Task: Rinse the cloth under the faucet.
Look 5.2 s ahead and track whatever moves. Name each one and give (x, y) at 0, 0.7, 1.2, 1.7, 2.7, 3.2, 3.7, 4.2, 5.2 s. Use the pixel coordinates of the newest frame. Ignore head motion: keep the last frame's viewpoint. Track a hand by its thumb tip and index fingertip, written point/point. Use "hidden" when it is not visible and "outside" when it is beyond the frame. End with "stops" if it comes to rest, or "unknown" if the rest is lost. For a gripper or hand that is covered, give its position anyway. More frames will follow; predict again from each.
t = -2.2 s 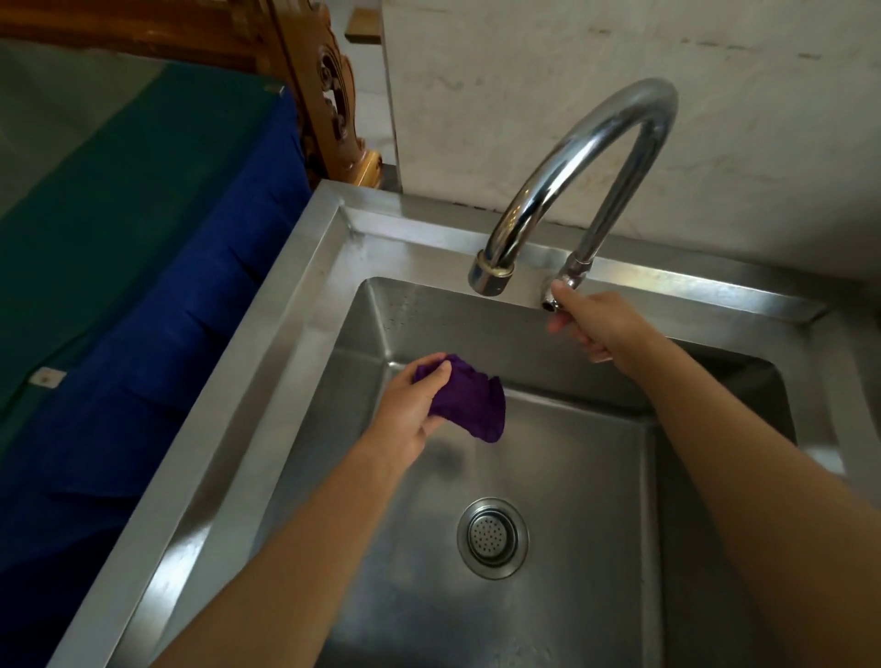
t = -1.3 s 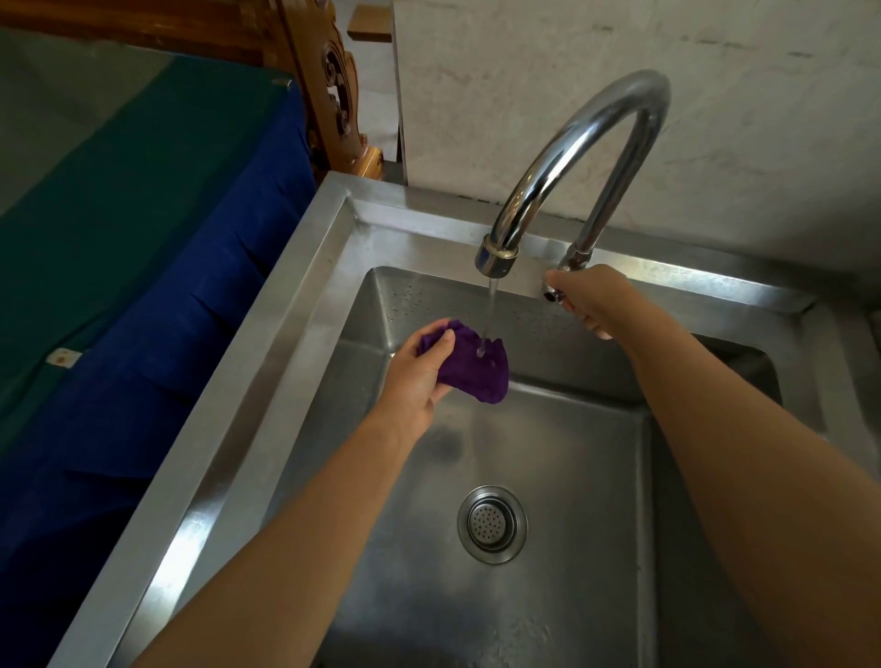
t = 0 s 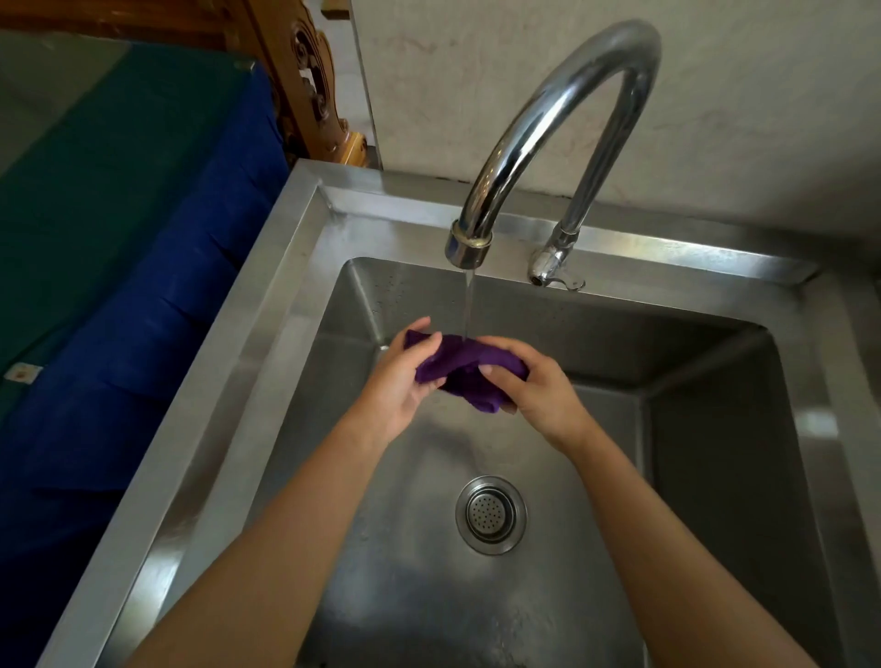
purple cloth: (465, 368) (456, 376) (441, 357) (465, 374) (459, 370) (460, 366) (463, 354) (471, 362) (469, 350)
left hand: (437, 331)/(433, 314) (443, 319)/(466, 342) (424, 305)/(459, 332) (435, 306)/(460, 333) (421, 346)/(450, 378) (453, 325)/(448, 328) (450, 315)/(474, 339) (448, 310)/(463, 347) (463, 339)/(467, 326)
right hand: (479, 369)/(474, 345) (439, 338)/(460, 344) (418, 335)/(441, 334) (487, 325)/(481, 325) (472, 336)/(462, 334) (463, 336)/(463, 336) (439, 340)/(452, 315) (476, 318)/(475, 343) (497, 320)/(502, 330)

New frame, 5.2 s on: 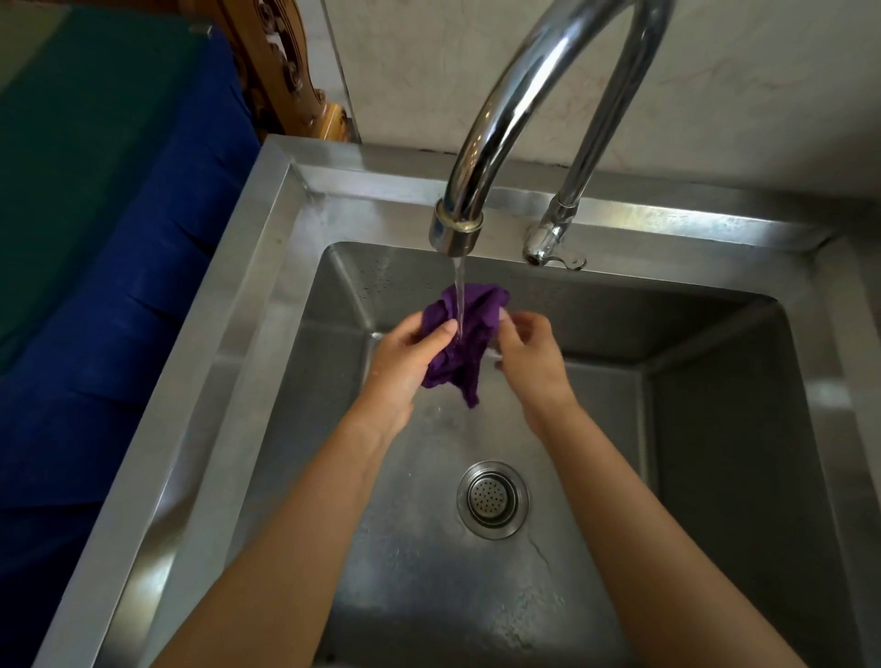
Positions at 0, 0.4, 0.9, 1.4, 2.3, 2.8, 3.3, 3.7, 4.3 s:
purple cloth: (464, 337) (471, 345) (467, 398) (464, 377) (430, 351) (452, 354) (481, 370) (491, 359) (476, 366)
left hand: (457, 326)/(461, 312) (413, 324)/(423, 317) (474, 305)/(485, 331) (460, 300)/(485, 319) (438, 285)/(458, 311) (447, 297)/(456, 316) (460, 308)/(486, 326) (476, 320)/(494, 328) (459, 335)/(473, 343)
right hand: (492, 305)/(498, 314) (531, 317)/(522, 313) (472, 268)/(476, 301) (464, 262)/(469, 301) (438, 351)/(433, 353) (439, 337)/(454, 311) (475, 298)/(477, 334) (545, 239)/(530, 256) (566, 237)/(545, 263)

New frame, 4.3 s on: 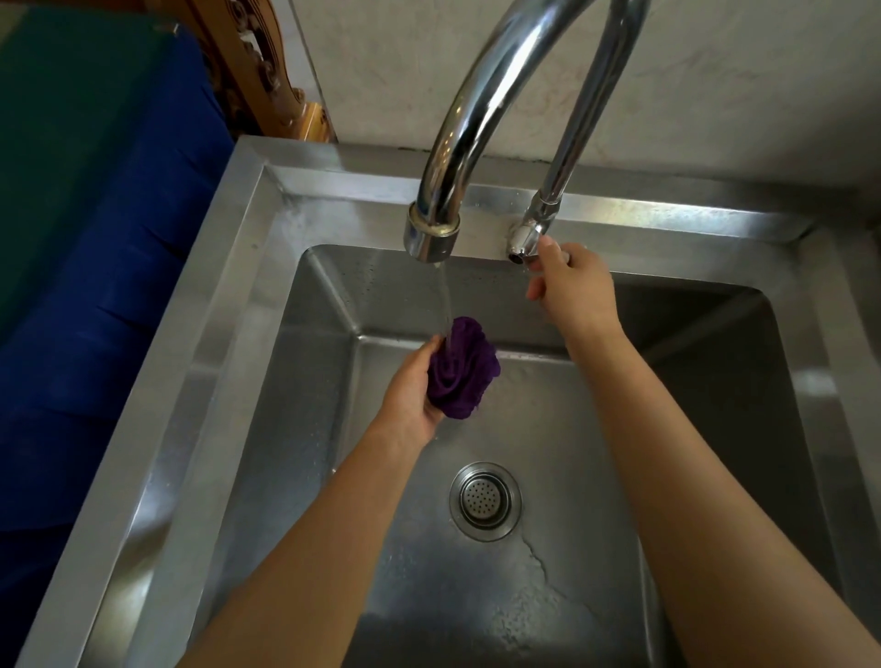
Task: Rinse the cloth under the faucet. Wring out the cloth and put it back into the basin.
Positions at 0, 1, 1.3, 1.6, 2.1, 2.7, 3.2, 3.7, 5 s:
purple cloth: (463, 368) (472, 381) (491, 401) (488, 422) (496, 416) (497, 392) (482, 419) (472, 396) (478, 385)
left hand: (444, 337)/(459, 344) (456, 351)/(480, 361) (488, 354)/(516, 378) (477, 367)/(486, 387) (459, 356)/(476, 379) (499, 371)/(520, 388) (475, 397)/(486, 410) (439, 358)/(474, 385) (459, 346)/(468, 357)
right hand: (549, 234)/(528, 261) (518, 316)/(503, 299) (476, 402)/(484, 342) (492, 383)/(508, 400) (481, 367)/(480, 411) (472, 443)/(468, 378) (467, 425)/(483, 394) (483, 365)/(475, 381) (467, 425)/(470, 350)

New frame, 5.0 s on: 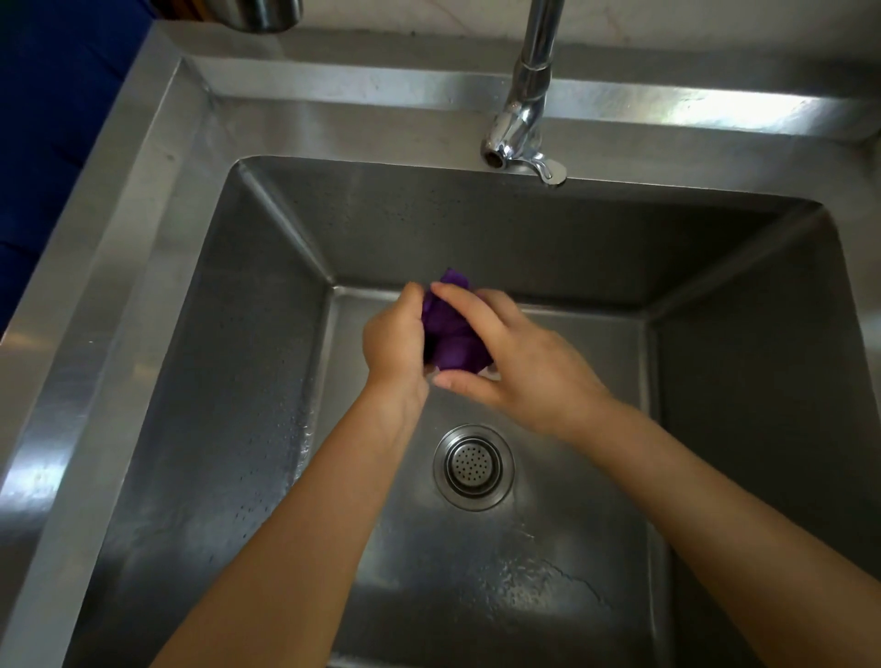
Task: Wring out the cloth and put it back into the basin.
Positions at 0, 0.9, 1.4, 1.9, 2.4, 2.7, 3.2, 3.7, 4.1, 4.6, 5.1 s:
purple cloth: (452, 329) (466, 333) (478, 352) (458, 359) (470, 345) (474, 338) (486, 346) (508, 342) (533, 369) (588, 427) (668, 508)
left hand: (431, 284)/(441, 297) (430, 282)/(454, 332) (475, 286)/(456, 349) (444, 316)/(451, 345) (435, 289)/(477, 355) (444, 283)/(473, 341) (467, 284)/(482, 357) (481, 278)/(482, 333) (496, 304)/(499, 375) (554, 368)/(567, 430) (639, 443)/(639, 433)
right hand: (433, 375)/(439, 284) (475, 272)/(470, 338) (485, 299)/(476, 338) (431, 378)/(426, 310) (481, 295)/(487, 322) (483, 296)/(486, 326) (492, 297)/(494, 341) (502, 284)/(495, 317) (544, 301)/(544, 366) (626, 381)/(598, 420) (691, 554)/(667, 470)

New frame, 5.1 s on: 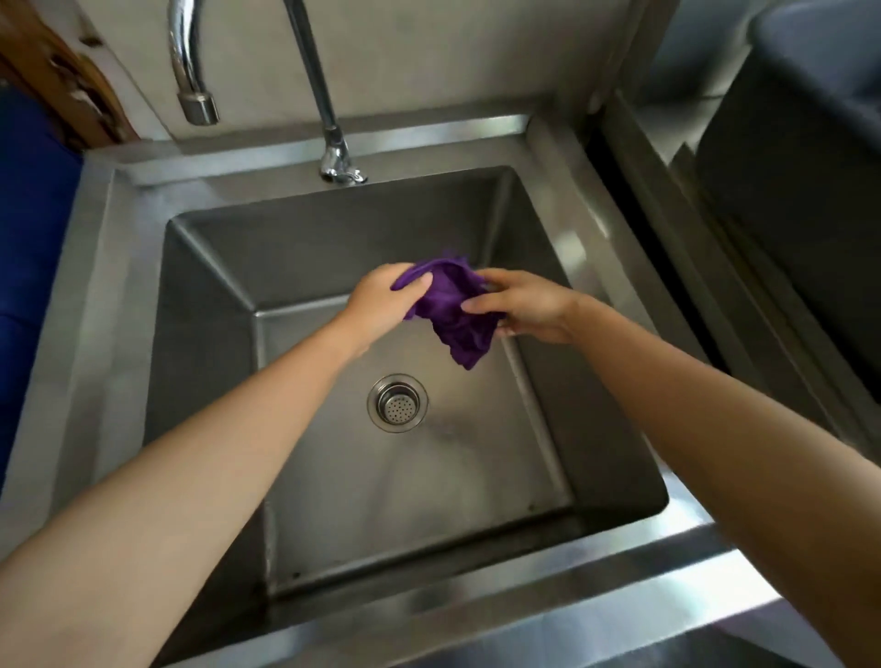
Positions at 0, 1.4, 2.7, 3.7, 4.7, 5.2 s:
purple cloth: (454, 306) hidden hidden outside outside outside

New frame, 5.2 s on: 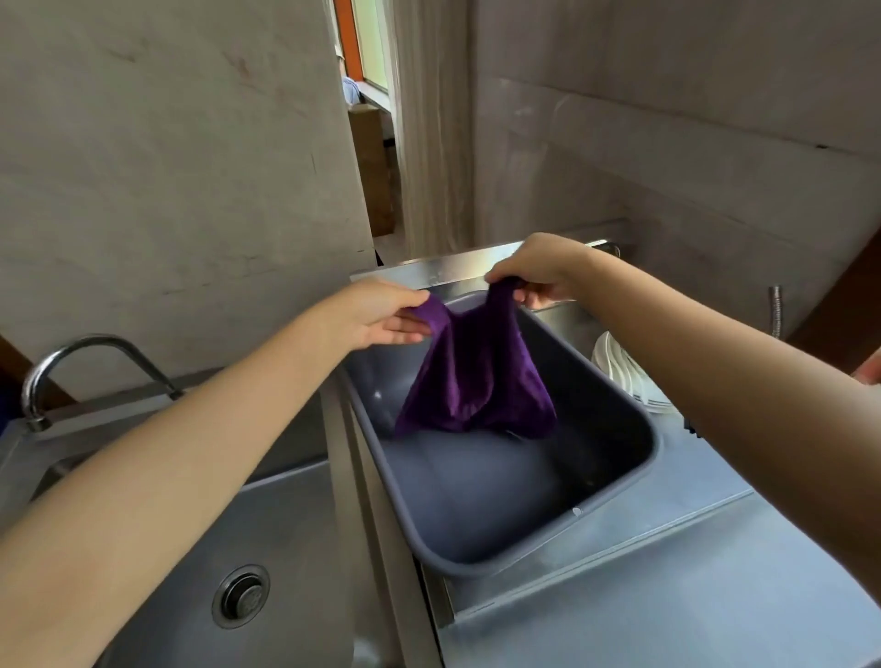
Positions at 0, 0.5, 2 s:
purple cloth: (475, 369) (450, 374) (447, 421)
left hand: (430, 299)/(435, 303) (447, 297)/(458, 295) (408, 402)/(409, 398)
right hand: (490, 283)/(505, 279) (486, 308)/(458, 292) (466, 399)/(478, 379)

